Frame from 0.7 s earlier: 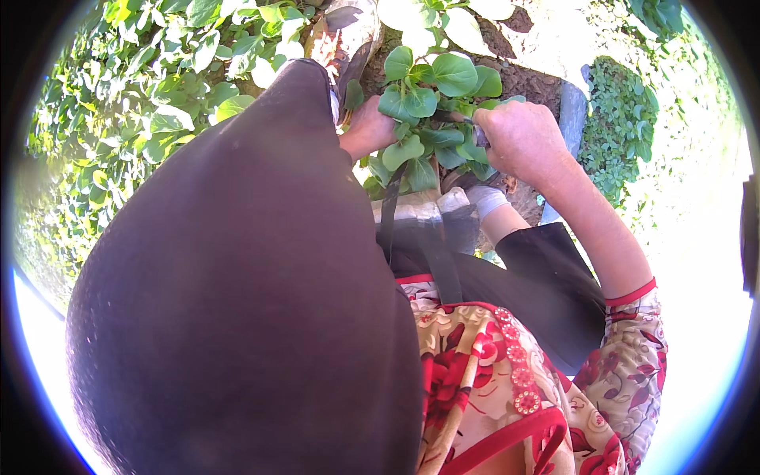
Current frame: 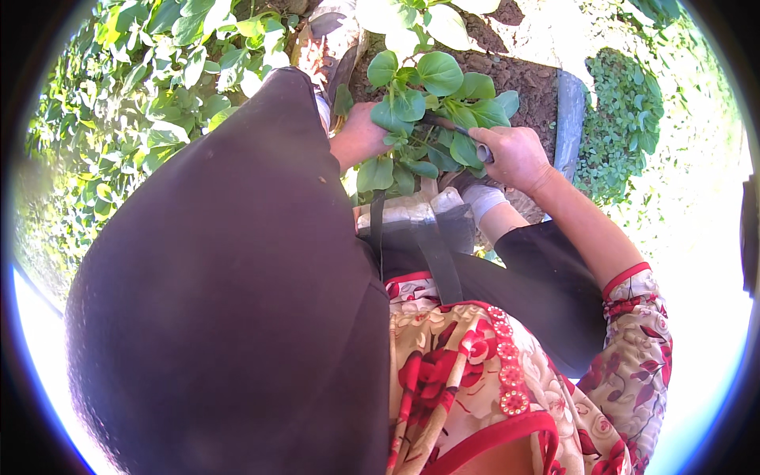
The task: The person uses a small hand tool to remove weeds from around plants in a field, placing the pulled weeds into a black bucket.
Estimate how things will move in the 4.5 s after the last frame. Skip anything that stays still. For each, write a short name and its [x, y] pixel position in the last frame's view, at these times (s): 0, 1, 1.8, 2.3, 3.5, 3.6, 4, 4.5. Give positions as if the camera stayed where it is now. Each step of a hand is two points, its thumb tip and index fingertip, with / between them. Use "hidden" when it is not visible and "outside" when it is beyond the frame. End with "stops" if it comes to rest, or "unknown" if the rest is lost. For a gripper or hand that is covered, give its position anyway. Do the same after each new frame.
small hand weeding tool: [461, 132] [464, 139] [469, 116] [456, 118] [416, 170] [419, 172] hidden hidden
left hand: [402, 134]/[404, 123] [394, 120]/[397, 115] [390, 119]/[392, 110] [381, 127]/[384, 116] [372, 165]/[377, 153] [377, 157]/[381, 148] [383, 156]/[383, 154] [361, 167]/[363, 162]
right hand: [488, 157]/[474, 139] [498, 168]/[483, 146] [492, 129]/[486, 116] [478, 157]/[479, 155] [438, 161]/[436, 162] [440, 164]/[439, 165] [435, 154]/[436, 149] [408, 120]/[404, 117]

